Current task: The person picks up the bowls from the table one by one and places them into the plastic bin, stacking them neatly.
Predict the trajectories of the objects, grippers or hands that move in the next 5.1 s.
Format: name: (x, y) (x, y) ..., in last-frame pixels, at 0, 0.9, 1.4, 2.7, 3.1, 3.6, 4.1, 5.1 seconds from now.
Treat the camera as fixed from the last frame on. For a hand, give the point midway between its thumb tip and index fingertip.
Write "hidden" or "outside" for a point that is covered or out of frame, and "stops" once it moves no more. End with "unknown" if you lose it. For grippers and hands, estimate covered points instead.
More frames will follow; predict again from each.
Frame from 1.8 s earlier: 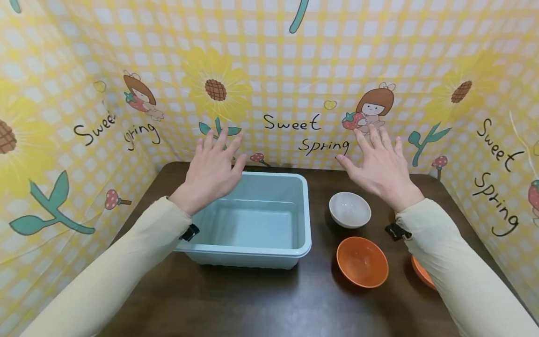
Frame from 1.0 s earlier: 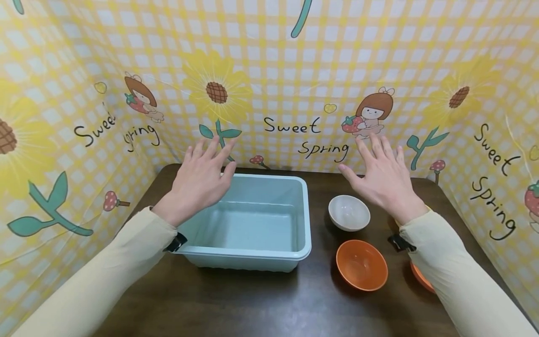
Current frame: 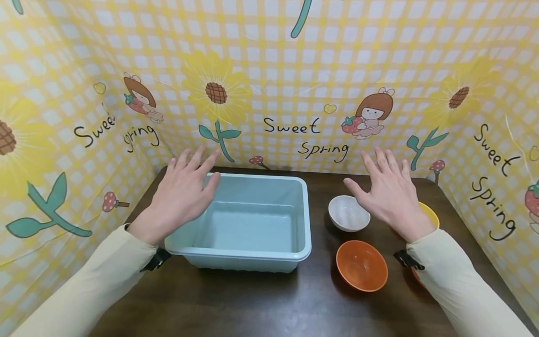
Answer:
left hand: (211, 163) (193, 176) (187, 185) (171, 199) (172, 202) (173, 207) stops
right hand: (343, 166) (347, 181) (351, 188) (357, 217) (358, 225) (357, 240) (356, 261) (354, 264)

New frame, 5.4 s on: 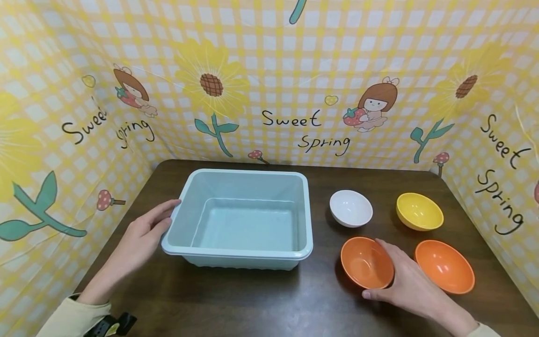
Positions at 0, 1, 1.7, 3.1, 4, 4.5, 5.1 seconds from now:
small orange bowl: (367, 263) (369, 261) (370, 255) (362, 234) (351, 212) (337, 206) (321, 196)
right hand: (357, 262) (359, 259) (361, 254) (351, 233) (341, 212) (328, 206) (313, 198)

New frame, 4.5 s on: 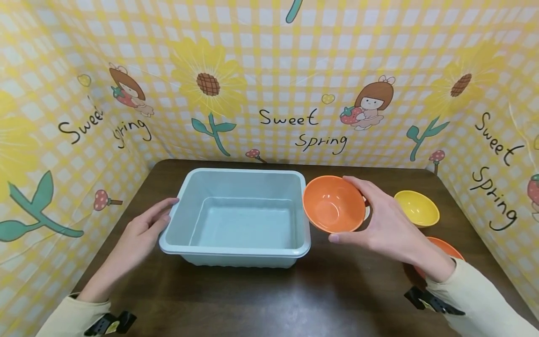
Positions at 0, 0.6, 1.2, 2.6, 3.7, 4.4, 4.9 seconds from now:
small orange bowl: (334, 204) (318, 194) (299, 188) (249, 182) (228, 179) (217, 191) (215, 199)
right hand: (325, 204) (310, 196) (290, 189) (242, 184) (222, 181) (213, 191) (209, 201)

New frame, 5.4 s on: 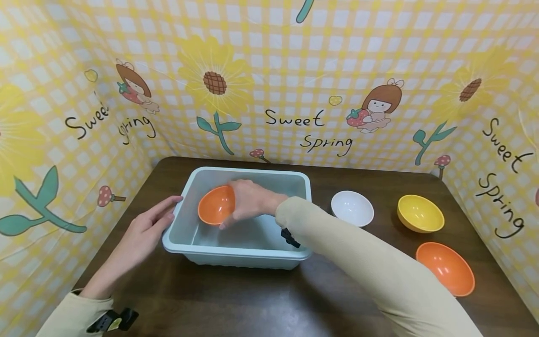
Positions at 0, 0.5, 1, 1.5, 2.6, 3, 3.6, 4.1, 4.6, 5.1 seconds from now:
small orange bowl: (219, 205) (221, 210) (224, 213) stops
right hand: (214, 206) (217, 210) (219, 214) (218, 215) (220, 217) (220, 217) (220, 219) (217, 214) stops

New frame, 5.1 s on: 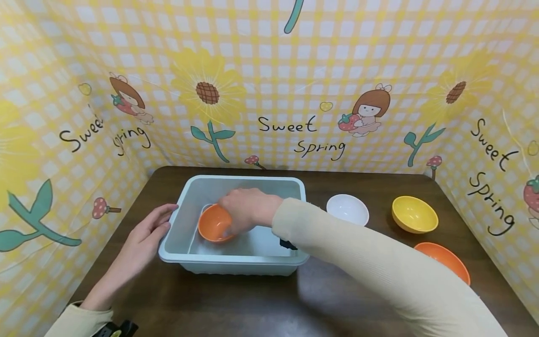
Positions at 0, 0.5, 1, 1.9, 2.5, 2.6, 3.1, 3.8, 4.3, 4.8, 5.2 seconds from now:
right hand: (215, 221) (219, 216) (224, 215) (267, 228) (289, 239) (292, 240) (309, 241) (331, 235) (341, 230) (345, 221) (343, 217)

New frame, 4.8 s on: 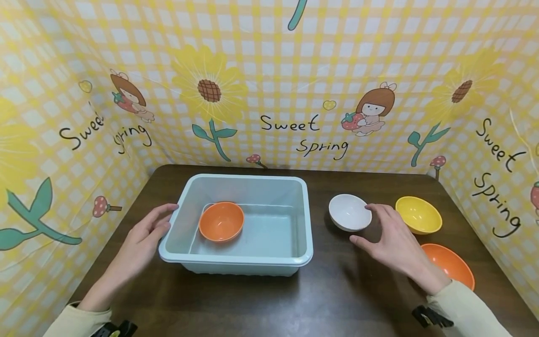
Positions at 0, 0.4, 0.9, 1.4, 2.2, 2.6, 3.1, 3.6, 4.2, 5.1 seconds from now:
right hand: (348, 222) (346, 217) (343, 213) (341, 214) (339, 212) (340, 212) (341, 211) (343, 212) (344, 211) (348, 212)

